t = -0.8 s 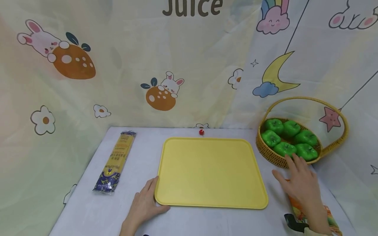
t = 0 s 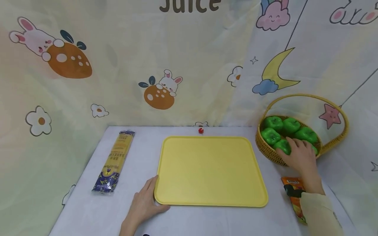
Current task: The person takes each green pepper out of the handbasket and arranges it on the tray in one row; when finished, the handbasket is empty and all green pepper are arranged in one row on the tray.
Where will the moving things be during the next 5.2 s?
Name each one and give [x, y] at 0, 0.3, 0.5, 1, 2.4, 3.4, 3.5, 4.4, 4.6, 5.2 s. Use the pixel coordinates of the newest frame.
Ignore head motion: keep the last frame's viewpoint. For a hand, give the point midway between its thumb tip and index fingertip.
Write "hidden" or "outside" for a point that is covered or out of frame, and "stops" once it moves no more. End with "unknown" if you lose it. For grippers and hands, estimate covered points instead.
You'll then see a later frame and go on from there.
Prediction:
green bell pepper: [283, 146] [283, 145] [283, 145] [283, 146] [277, 142] [231, 156] [228, 157] [223, 158] [218, 157] [197, 156]
right hand: [285, 144] [285, 144] [284, 144] [284, 143] [277, 140] [231, 154] [228, 155] [223, 156] [218, 156] [195, 156]

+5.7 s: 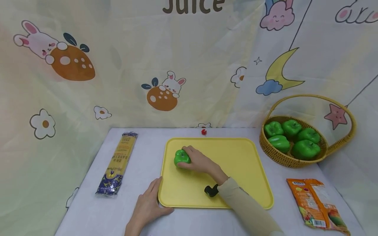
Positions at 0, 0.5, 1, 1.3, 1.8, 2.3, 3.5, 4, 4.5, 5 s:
green bell pepper: [182, 159] [170, 160] stops
right hand: [180, 158] [167, 160] [163, 161] [164, 160] [164, 160] [171, 159] [232, 144] [259, 133] [275, 129] [278, 122]

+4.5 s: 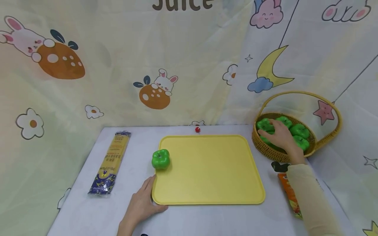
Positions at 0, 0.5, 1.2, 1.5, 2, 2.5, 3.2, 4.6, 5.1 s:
green bell pepper: [265, 125] [265, 126] [264, 125] [264, 125] [264, 125] [265, 123] [268, 122] [231, 143] [211, 153]
right hand: [266, 125] [269, 119] [265, 121] [265, 123] [266, 123] [268, 120] [272, 117] [235, 138] [213, 149]

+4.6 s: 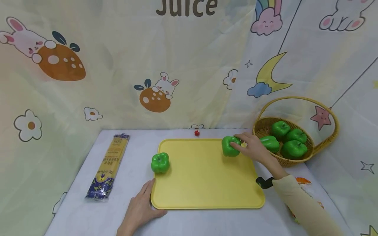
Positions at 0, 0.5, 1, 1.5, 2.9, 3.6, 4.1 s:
green bell pepper: [231, 146] [211, 156] [200, 158] [186, 161] [178, 161] stops
right hand: [235, 141] [213, 152] [200, 154] [186, 157] [178, 155] [182, 157] [199, 155]

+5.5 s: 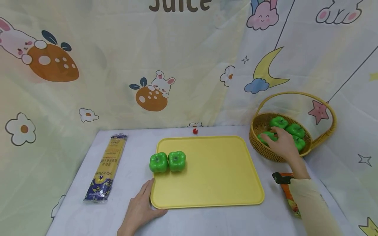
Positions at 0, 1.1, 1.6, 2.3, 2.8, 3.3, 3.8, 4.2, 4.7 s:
right hand: [269, 131] [275, 132] [273, 135] [272, 136] [272, 137] [274, 138] [275, 138] [276, 136] [278, 135]

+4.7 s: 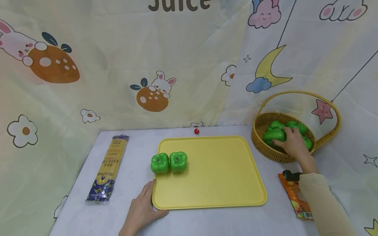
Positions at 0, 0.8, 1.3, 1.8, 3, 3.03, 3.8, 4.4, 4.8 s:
green bell pepper: [274, 136] [275, 135] [273, 135] [270, 133] [234, 150] [232, 150] [219, 157] [207, 158] [203, 160]
right hand: [281, 135] [279, 131] [274, 131] [270, 129] [231, 147] [230, 147] [217, 155] [203, 158] [200, 160]

